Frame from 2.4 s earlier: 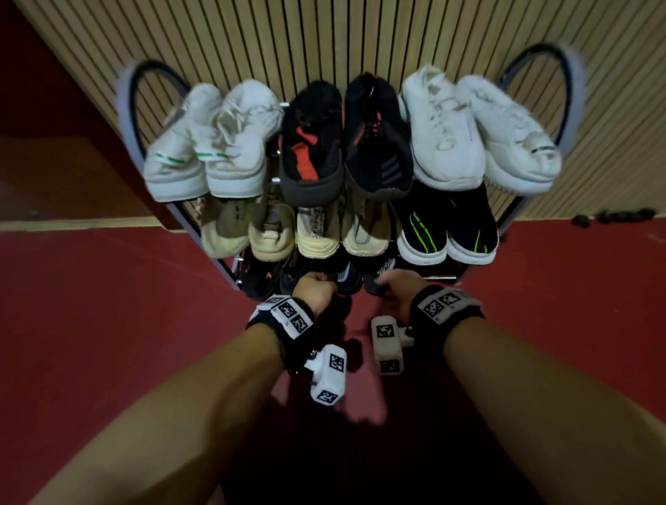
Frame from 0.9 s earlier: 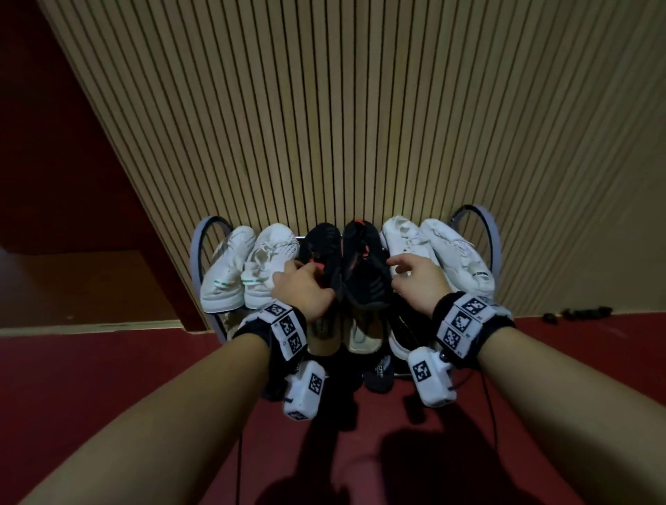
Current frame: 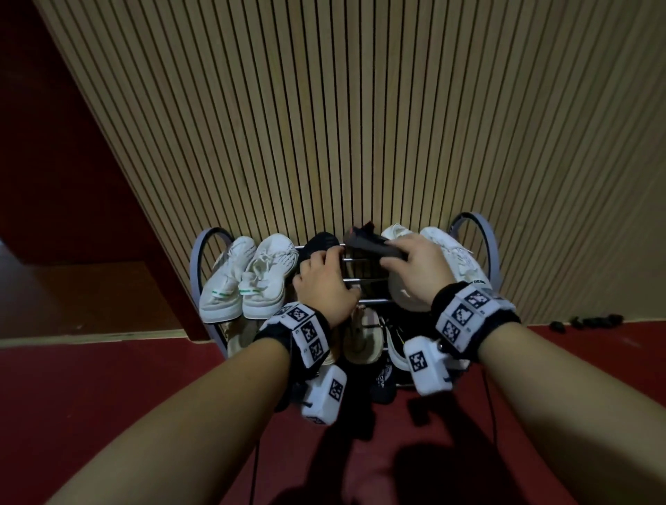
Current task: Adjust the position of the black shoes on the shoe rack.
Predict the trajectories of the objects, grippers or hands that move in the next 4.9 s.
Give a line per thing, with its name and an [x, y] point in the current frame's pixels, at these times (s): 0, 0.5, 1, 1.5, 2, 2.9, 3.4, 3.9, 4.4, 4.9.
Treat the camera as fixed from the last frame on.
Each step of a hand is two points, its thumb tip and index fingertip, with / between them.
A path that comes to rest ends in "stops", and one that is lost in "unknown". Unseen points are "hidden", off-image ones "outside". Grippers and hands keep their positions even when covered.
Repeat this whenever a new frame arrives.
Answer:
black sneaker with red tab: [373, 243] [392, 202] [357, 198] [361, 232] [360, 259] [359, 259] [361, 260] [361, 265] [378, 273] [399, 259]
black sneaker with red tab: [317, 248] [313, 254] [313, 254] [316, 254] [318, 254] [320, 260] [319, 260] [323, 258] [332, 260] [344, 271]
white knit sneaker: [399, 235] [399, 235] [399, 235] [399, 235] [399, 235] [399, 235] [399, 235] [399, 235] [399, 235] [483, 264]
left hand: [357, 285]/[341, 248] [391, 252]/[360, 214] [366, 230]/[364, 217] [352, 235]/[358, 234] [346, 313]/[335, 283] [325, 301]/[322, 288] [322, 297]/[320, 284] [343, 304]/[332, 290] [348, 297]/[336, 286] [433, 310]/[421, 290]
right hand: [382, 260]/[379, 248] [415, 156]/[408, 169] [397, 190]/[402, 166] [360, 286]/[367, 260] [353, 291]/[374, 282] [358, 286]/[376, 279] [358, 302]/[378, 284] [345, 322]/[359, 287] [368, 312]/[372, 273] [466, 294]/[459, 272]

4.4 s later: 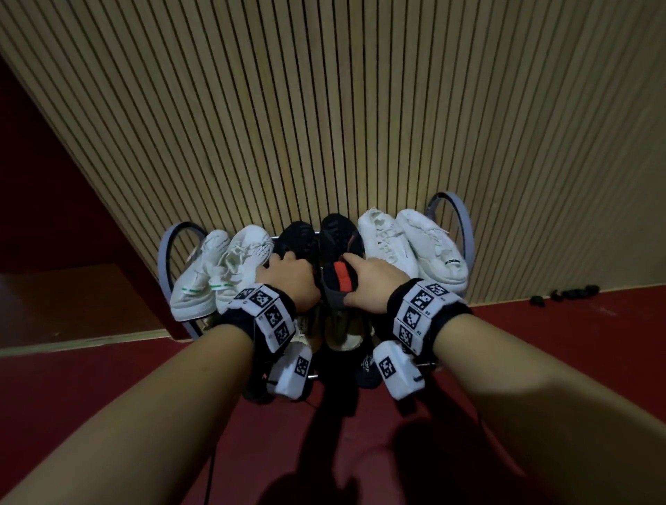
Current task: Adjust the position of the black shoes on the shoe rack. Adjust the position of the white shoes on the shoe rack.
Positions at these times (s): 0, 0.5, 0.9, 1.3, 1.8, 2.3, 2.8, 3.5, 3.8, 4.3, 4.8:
black sneaker with red tab: [340, 258] [361, 245] stops
black sneaker with red tab: [298, 248] [310, 261] stops
white knit sneaker: [386, 242] [400, 243] [397, 241] [393, 229] [371, 178] [407, 181] [417, 207] [402, 232] stops
white knit sneaker: [433, 249] [433, 242] [429, 238] [427, 239] [418, 234] [445, 276] [445, 276] [432, 238] [432, 234] [440, 220] [432, 229]
left hand: [322, 285]/[311, 275] [408, 292]/[396, 273] [399, 281]/[395, 273] [396, 259]/[394, 253] [341, 160]/[346, 160] [348, 137]/[368, 153] [429, 258]/[406, 232] [412, 243]/[388, 239] [415, 239]/[389, 235] [414, 231]/[392, 239] [429, 255]/[402, 253]
right hand: [343, 299]/[345, 259] [440, 274]/[433, 252] [431, 293]/[427, 259] [432, 284]/[436, 272] [397, 251]/[412, 203] [419, 218]/[417, 208] [413, 213]/[404, 227] [427, 274]/[441, 260] [431, 258]/[443, 257] [443, 234]/[447, 240] [427, 264]/[446, 261]

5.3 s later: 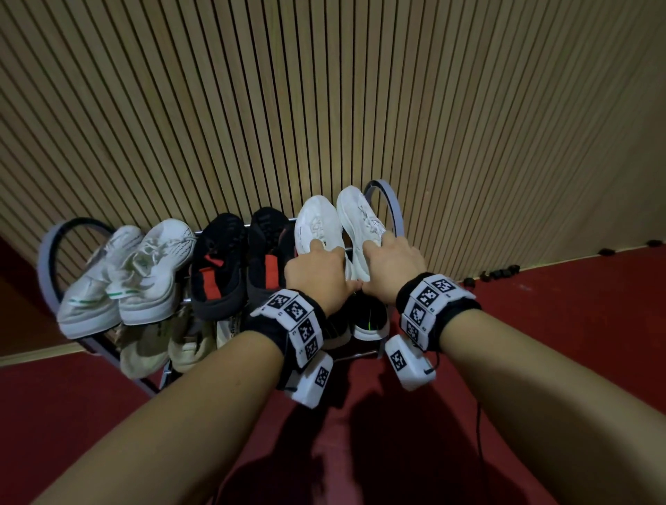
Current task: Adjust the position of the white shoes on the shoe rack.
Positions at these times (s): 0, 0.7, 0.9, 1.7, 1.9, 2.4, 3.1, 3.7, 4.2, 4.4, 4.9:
left hand: [363, 282]/[335, 263] [354, 298]/[345, 256] [354, 300]/[346, 257] [339, 268]/[321, 253] [332, 258]/[313, 242] [348, 277]/[336, 249] [346, 294]/[340, 259] [342, 292]/[330, 255] [347, 287]/[337, 259] [350, 283]/[341, 256] [341, 293]/[333, 257]
right hand: [355, 283]/[371, 254] [355, 278]/[348, 257] [362, 270]/[354, 263] [355, 244]/[358, 221] [350, 248]/[356, 227] [358, 271]/[352, 243] [355, 287]/[347, 252] [351, 284]/[353, 244] [360, 284]/[357, 252] [360, 282]/[353, 251] [345, 282]/[347, 255]

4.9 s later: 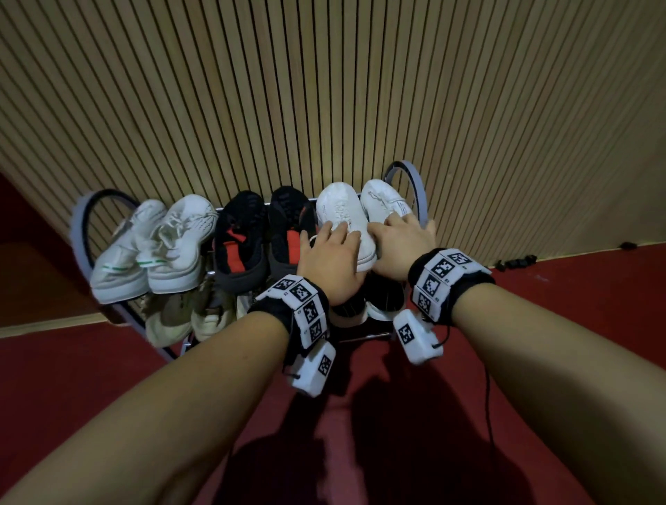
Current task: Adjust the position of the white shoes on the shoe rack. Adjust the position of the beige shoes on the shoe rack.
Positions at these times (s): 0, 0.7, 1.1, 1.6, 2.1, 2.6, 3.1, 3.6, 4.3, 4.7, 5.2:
white knit sneaker: [386, 206] [394, 220] stops
beige sneaker with lime stripe: [169, 320] [169, 320] [169, 320] [164, 316] [138, 316] [93, 343] [157, 389] [206, 355] [160, 324] [156, 318] [164, 313]
beige sneaker with lime stripe: [212, 313] [200, 318] [213, 313] [220, 310] [218, 310] [213, 313] [214, 299] [214, 299] [214, 299] [210, 307] [210, 308]
left hand: [364, 271]/[356, 235] [186, 351]/[172, 358] [156, 362]/[162, 348] [174, 347]/[175, 330] [134, 341]/[132, 333] [28, 373]/[40, 352] [52, 377]/[30, 390] [155, 349]/[141, 333] [202, 352]/[166, 337] [180, 333]/[156, 330] [190, 328]/[160, 326]
right hand: [368, 260]/[370, 234] [216, 337]/[208, 329] [222, 353]/[206, 339] [218, 352]/[195, 341] [221, 354]/[203, 337] [206, 345]/[198, 324] [213, 381]/[206, 354] [252, 361]/[254, 354] [177, 333]/[174, 335] [211, 344]/[201, 323] [221, 338]/[216, 322]

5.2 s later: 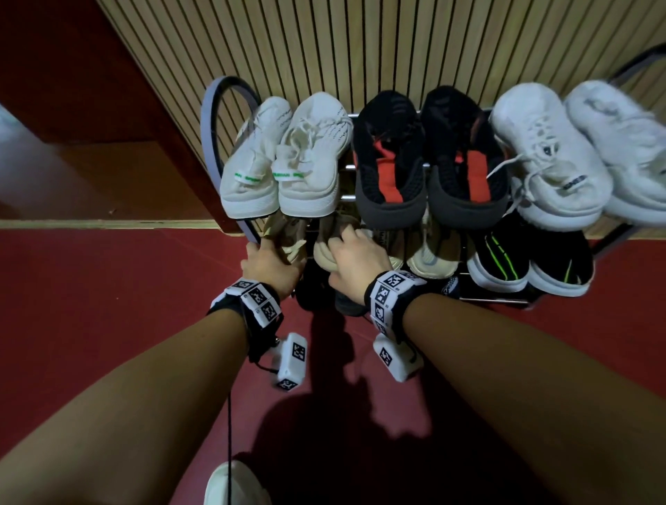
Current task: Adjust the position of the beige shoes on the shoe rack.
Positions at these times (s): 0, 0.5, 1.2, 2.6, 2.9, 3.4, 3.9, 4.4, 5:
beige sneaker with pink-grey pattern: [434, 251] [434, 251] [434, 251] [439, 245] [463, 265] [441, 311] [412, 374] [397, 330] [346, 254]
left hand: [306, 256]/[275, 248] [313, 256]/[282, 246] [362, 256]/[351, 248] [413, 274]/[403, 266] [443, 266]/[449, 284] [393, 316]/[419, 327] [338, 334]/[373, 326] [346, 299]/[340, 297] [375, 312]/[344, 273]
right hand: [342, 275]/[337, 256] [333, 260]/[319, 245] [392, 269]/[375, 254] [433, 251]/[438, 249] [450, 278]/[459, 279] [469, 343]/[441, 318] [464, 390]/[441, 330] [417, 337]/[418, 340] [357, 260]/[354, 269]

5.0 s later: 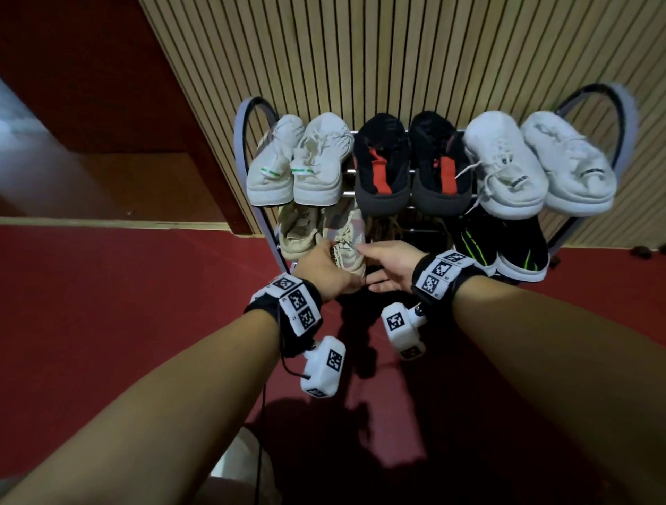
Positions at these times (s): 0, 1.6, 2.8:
beige sneaker with pink-grey pattern: [347, 238] [419, 242] hidden
left hand: [369, 281]/[344, 254] [395, 252]/[366, 236] [390, 247]/[365, 239]
right hand: [355, 243]/[353, 253] [414, 247]/[420, 260] unknown

